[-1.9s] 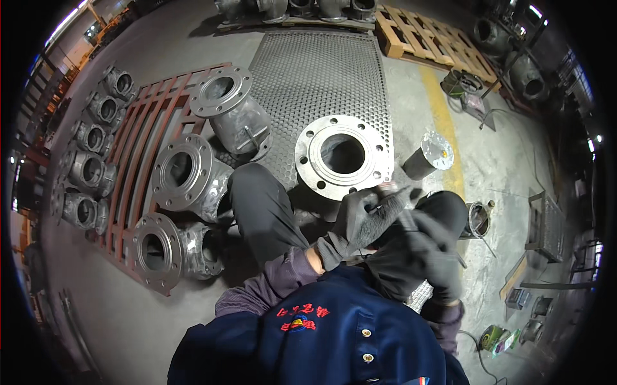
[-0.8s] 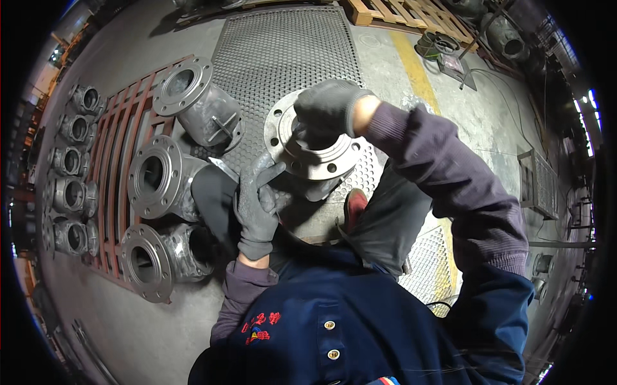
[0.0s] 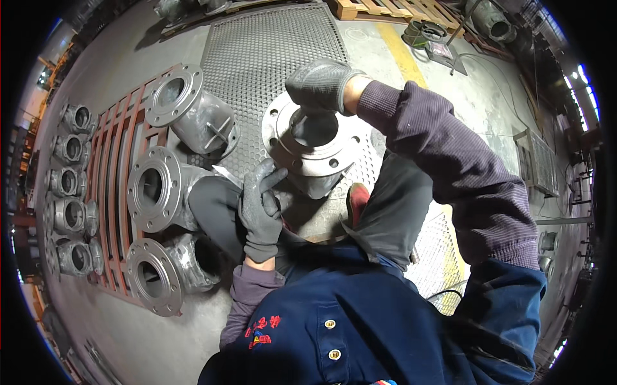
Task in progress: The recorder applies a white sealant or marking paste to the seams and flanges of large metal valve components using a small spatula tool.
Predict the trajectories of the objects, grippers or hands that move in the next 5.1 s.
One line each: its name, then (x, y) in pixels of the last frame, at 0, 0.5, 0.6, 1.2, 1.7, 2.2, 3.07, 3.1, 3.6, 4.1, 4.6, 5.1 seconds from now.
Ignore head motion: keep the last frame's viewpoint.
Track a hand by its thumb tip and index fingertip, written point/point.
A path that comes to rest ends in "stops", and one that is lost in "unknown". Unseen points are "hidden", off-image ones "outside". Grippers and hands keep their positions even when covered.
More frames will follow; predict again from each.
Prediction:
small metal spatula: (228, 175) (226, 171) (228, 169) (232, 167) (226, 169) (231, 164) (235, 156) stops
dark metal drill bit: (301, 116) (301, 116) (299, 116) (300, 116) (300, 115) (301, 118) (305, 114) (304, 113) (321, 106) (318, 108) (302, 116) (312, 115)
left hand: (266, 185)/(277, 167) (267, 180)/(276, 164) (271, 179)/(277, 160) (273, 179)/(274, 160) (272, 178)/(281, 166) (276, 176)/(283, 163) (272, 167)/(270, 146) (273, 166)/(270, 145) (276, 163)/(273, 145) (270, 163)/(275, 147) (269, 169)/(272, 144) (275, 168)/(272, 142)
right hand: (307, 103)/(308, 93) (304, 104)/(301, 97) (304, 102)/(300, 96) (305, 112)/(303, 101) (308, 108)/(314, 101) (307, 117)/(302, 103) (316, 101)/(324, 88) (314, 99)/(322, 87) (330, 93)/(331, 87) (328, 95)/(332, 92) (315, 99)/(322, 97) (320, 106)/(319, 101)

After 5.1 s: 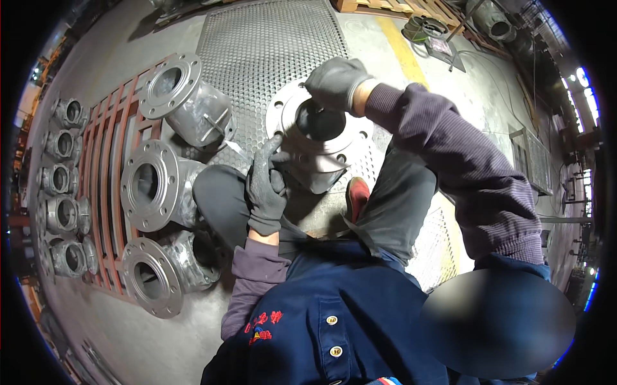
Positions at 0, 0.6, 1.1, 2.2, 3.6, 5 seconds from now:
dark metal drill bit: (316, 111) (312, 118) (309, 124) (313, 118) (319, 128) (327, 119)
right hand: (325, 101)/(324, 96) (311, 119)/(307, 108) (330, 140)/(331, 135) (327, 123)/(337, 125) (336, 132)/(339, 131) (336, 129)/(340, 130)

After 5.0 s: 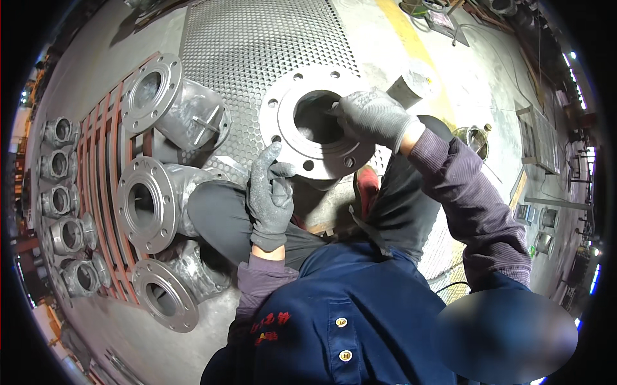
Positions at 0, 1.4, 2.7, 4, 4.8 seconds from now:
small metal spatula: (232, 165) (231, 167) (229, 171) (404, 163) hidden
dark metal drill bit: (331, 112) (333, 123) (301, 129) (418, 164) (418, 164)
pneumatic die grinder: hidden hidden hidden (418, 221) (382, 198)
left hand: (285, 177)/(279, 149) (280, 183)/(276, 150) (275, 172)/(270, 147) (418, 186)/(422, 183) (375, 174)/(374, 179)
right hand: (342, 124)/(346, 123) (347, 125)/(350, 123) (328, 132)/(329, 126) (423, 200)/(404, 220) (389, 182)/(388, 169)

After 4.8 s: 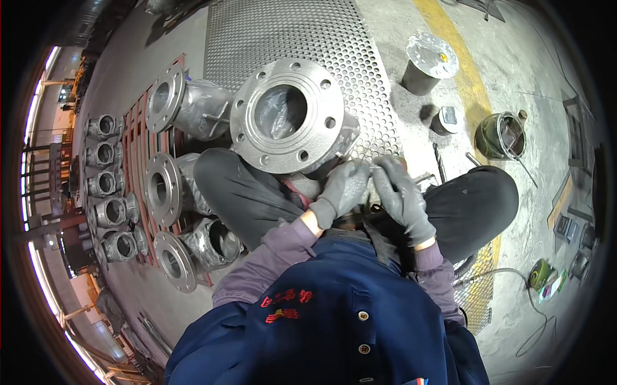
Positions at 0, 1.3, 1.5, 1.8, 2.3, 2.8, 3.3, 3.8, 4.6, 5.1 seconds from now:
large flanged metal valve body: (292, 123) (302, 104) (296, 97) (305, 93) (293, 94) (286, 94) (273, 96) (274, 98) (288, 87) (276, 81)
small metal spatula: hidden (389, 94) (374, 88) (384, 94) (397, 101) (371, 109) (343, 120) (395, 88) hidden hidden
left hand: (367, 166)/(371, 170) (300, 103)/(289, 72) (288, 85)/(280, 52) (290, 67)/(279, 37) (278, 47)/(261, 29) (259, 46)/(252, 32) (232, 54)/(220, 51) (231, 61)/(214, 57) (235, 38)/(232, 43) (228, 45)/(231, 38)
right hand: (375, 176)/(381, 161) (381, 90)/(367, 87) (362, 83)/(352, 81) (379, 64)/(369, 59) (385, 100)/(382, 97) (362, 97)/(351, 96) (333, 117)/(326, 114) (378, 86)/(370, 81) (367, 95)/(361, 97) (412, 52)/(397, 49)

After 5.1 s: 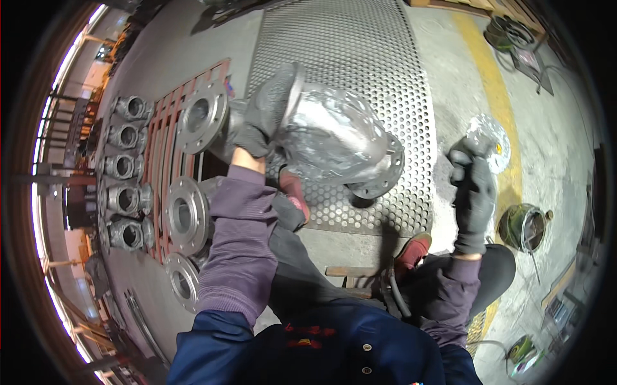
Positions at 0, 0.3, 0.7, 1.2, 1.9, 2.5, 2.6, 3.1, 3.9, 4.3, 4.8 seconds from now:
large flanged metal valve body: (333, 133) (329, 135) (333, 139) (330, 137) (331, 131) (334, 131) (332, 131) (329, 130) (331, 128) (336, 130) (338, 118)
small metal spatula: hidden hidden (437, 162) (369, 153) (373, 135) (373, 129) (368, 120) (364, 120) (367, 115) (341, 139) (414, 168)
left hand: (291, 81)/(294, 72) (294, 81)/(302, 78) (309, 96)/(294, 73) (295, 96)/(282, 78) (302, 92)/(280, 76) (306, 90)/(293, 72) (307, 89)/(290, 73) (308, 97)/(284, 75) (313, 94)/(292, 78) (314, 91)/(287, 72) (310, 74)/(304, 63)
right hand: (483, 160)/(468, 145) (469, 168)/(461, 151) (431, 180)/(425, 166) (374, 166)/(360, 169) (369, 151)/(365, 151) (375, 155)/(377, 138) (376, 156)/(379, 139) (369, 149)/(371, 128) (367, 143)/(367, 128) (363, 162)/(358, 140) (414, 184)/(414, 170)

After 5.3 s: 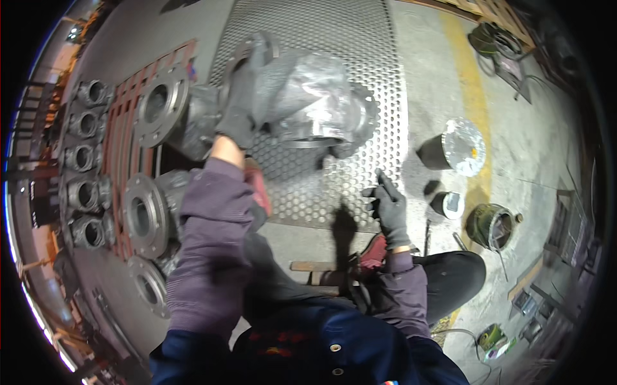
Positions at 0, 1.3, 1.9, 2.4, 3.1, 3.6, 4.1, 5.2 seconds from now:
large flanged metal valve body: (308, 99) (281, 118) (291, 146) (324, 144) (310, 147) (311, 149) (300, 158) (322, 200)
small metal spatula: (378, 173) (362, 166) (368, 175) (391, 175) hidden hidden hidden (417, 207)
left hand: (276, 58)/(256, 48) (215, 111)/(226, 107) (311, 203)/(309, 198) (358, 226)/(362, 218) (262, 75)/(271, 85) (260, 72)/(257, 85) (240, 109)/(245, 107) (288, 175)/(276, 148)
right hand: (376, 186)/(376, 171) (364, 181)/(363, 165) (365, 182)/(364, 174) (388, 181)/(387, 174) (371, 186)/(363, 184) (383, 176)/(382, 170) (379, 172)/(379, 163) (408, 208)/(408, 199)

